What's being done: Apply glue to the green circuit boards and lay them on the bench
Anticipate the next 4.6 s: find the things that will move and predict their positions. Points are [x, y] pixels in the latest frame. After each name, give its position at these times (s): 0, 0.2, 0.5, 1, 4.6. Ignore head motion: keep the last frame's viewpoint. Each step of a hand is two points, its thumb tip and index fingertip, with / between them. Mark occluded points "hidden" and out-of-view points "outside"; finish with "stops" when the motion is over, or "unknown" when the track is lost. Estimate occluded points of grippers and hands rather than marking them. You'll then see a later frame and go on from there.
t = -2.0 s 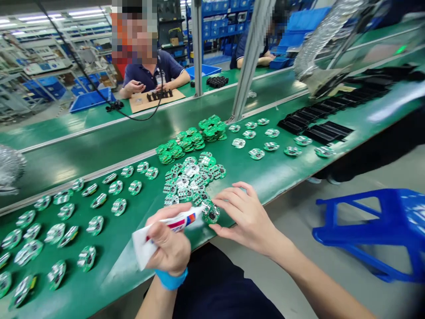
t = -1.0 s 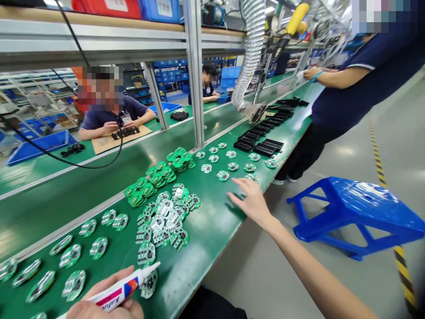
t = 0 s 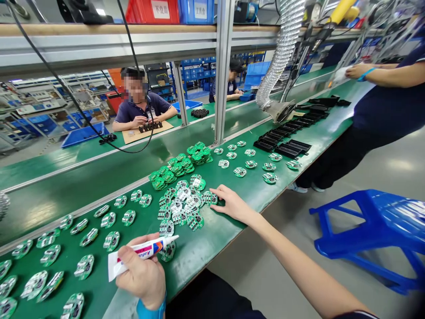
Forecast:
white glue tube: [141, 253] [142, 252] [152, 251] [154, 254] [130, 263]
round green circuit board: [210, 198] [211, 196] [209, 206] [193, 228] [257, 188]
left hand: [122, 245]/[148, 243] [123, 242]/[149, 241] [131, 242]/[160, 238] [136, 246]/[162, 239] [107, 264]/[129, 262]
right hand: [212, 206]/[208, 192] [211, 204]/[212, 193] [204, 217]/[208, 202] [190, 246]/[193, 222] [215, 205]/[214, 186]

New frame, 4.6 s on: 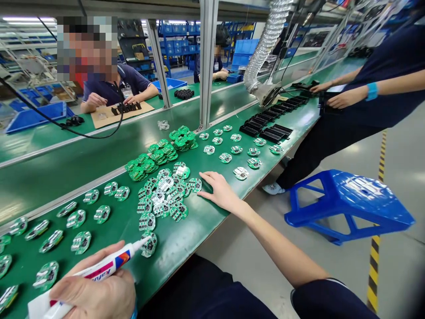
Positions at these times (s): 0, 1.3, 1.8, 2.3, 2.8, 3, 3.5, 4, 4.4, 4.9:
white glue tube: [93, 276] [126, 260] [133, 262] [122, 271] [138, 270] [127, 274] [135, 265] [88, 282] [95, 272] [94, 276]
round green circuit board: [195, 185] [171, 230] [172, 232] [170, 235] [169, 236] [168, 235] [168, 236] [208, 179] [208, 162] [206, 163]
left hand: [54, 287]/[94, 272] [107, 258]/[138, 241] [113, 266]/[143, 244] [100, 273]/[139, 246] [112, 281]/[147, 250] [102, 285]/[143, 250] [112, 274]/[147, 246] [51, 287]/[85, 285] [64, 274]/[91, 289] [63, 281]/[108, 276]
right hand: [199, 193]/[198, 174] [178, 239]/[174, 221] [178, 243]/[173, 224] [178, 245]/[173, 226] [177, 244]/[172, 226] [176, 244]/[172, 226] [174, 246]/[172, 227] [208, 185]/[211, 174] [208, 168]/[210, 160] [187, 178]/[179, 164]

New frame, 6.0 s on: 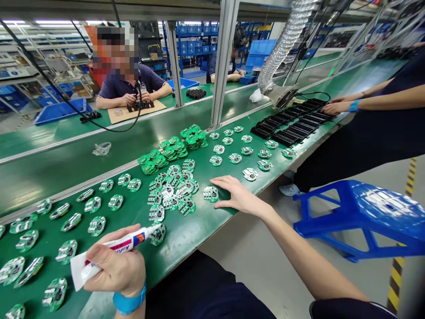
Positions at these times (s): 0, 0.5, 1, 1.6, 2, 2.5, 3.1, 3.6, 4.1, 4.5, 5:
white glue tube: [114, 249] [151, 243] [158, 241] [149, 242] [151, 254] [145, 248] [146, 246] [162, 249] [164, 242] [132, 247] [129, 246]
round green circuit board: [211, 193] [199, 218] [192, 226] [191, 227] [189, 227] [188, 226] [187, 226] [186, 223] [189, 224] [212, 192] [229, 170]
left hand: [93, 244]/[118, 254] [132, 240]/[158, 231] [142, 238]/[165, 229] [133, 244]/[157, 231] [133, 255]/[158, 241] [128, 245]/[154, 237] [130, 245]/[153, 237] [147, 252]/[173, 236] [157, 245]/[170, 232] [116, 250]/[134, 252] [111, 244]/[134, 254]
right hand: [212, 205]/[208, 183] [196, 227]/[200, 212] [189, 235]/[191, 221] [189, 235]/[189, 223] [187, 237]/[188, 223] [187, 234]/[188, 222] [185, 242]/[189, 220] [187, 229]/[190, 218] [187, 234]/[190, 218] [209, 198]/[214, 187] [221, 173]/[226, 159]

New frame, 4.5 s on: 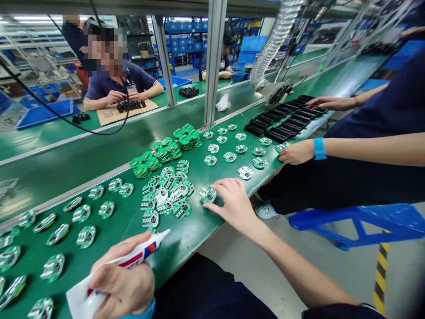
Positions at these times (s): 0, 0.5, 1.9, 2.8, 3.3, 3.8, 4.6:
white glue tube: [120, 265] [117, 262] [121, 262] [125, 256] [124, 256] [120, 255] [124, 265]
round green circuit board: [207, 195] [224, 170] stops
round green circuit board: [183, 166] [183, 166] [183, 162] [168, 225] [166, 227] stops
left hand: [98, 273]/[122, 269] [95, 264]/[125, 269] [99, 260]/[132, 251] [104, 258]/[136, 238] [103, 256]/[134, 241] [93, 257]/[129, 241] [104, 265]/[136, 248]
right hand: [205, 200]/[209, 189] [216, 174]/[221, 159] [179, 169]/[181, 156] [172, 229]/[164, 196] [172, 232]/[161, 200] stops

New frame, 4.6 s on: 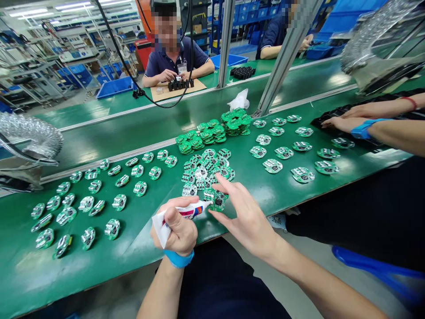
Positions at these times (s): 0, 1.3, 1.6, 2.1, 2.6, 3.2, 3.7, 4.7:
white glue tube: [181, 214] [182, 210] [188, 205] [193, 208] [194, 214] [152, 202] [150, 204] [153, 205]
round green circuit board: [214, 199] [215, 199] [216, 200] [218, 199] [221, 198] [278, 184] stops
left hand: [170, 208]/[188, 206] [168, 202]/[188, 202] [177, 197]/[195, 197] [183, 205]/[199, 200] [183, 214]/[193, 211] [133, 189]/[154, 201] [132, 192]/[153, 203] [131, 195]/[154, 198]
right hand: [214, 207]/[215, 174] [214, 208]/[219, 172] [215, 208]/[220, 170] [215, 207]/[223, 169] [220, 207]/[228, 168] [272, 186]/[286, 163] [268, 182]/[292, 162] [225, 152]/[227, 160]

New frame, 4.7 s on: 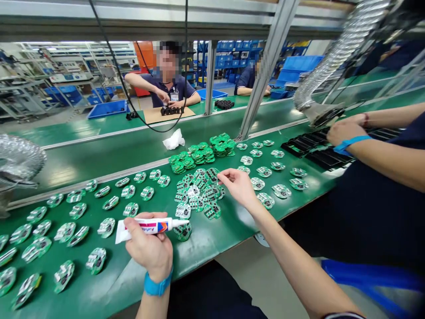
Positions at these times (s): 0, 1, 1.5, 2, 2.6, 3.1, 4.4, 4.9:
white glue tube: [149, 227] [161, 233] [158, 239] [156, 242] [182, 246] [183, 251] hidden hidden
round green circuit board: hidden [201, 230] [206, 234] [206, 236] [210, 237] stops
left hand: [127, 216]/[150, 219] [144, 224]/[167, 225] [141, 229]/[163, 231] [138, 234]/[161, 234] [171, 238]/[186, 238] [178, 245]/[186, 245] unknown
right hand: [216, 172]/[218, 179] [207, 217]/[206, 197] [217, 228]/[212, 216] [208, 250]/[207, 229] [206, 245]/[213, 231] stops

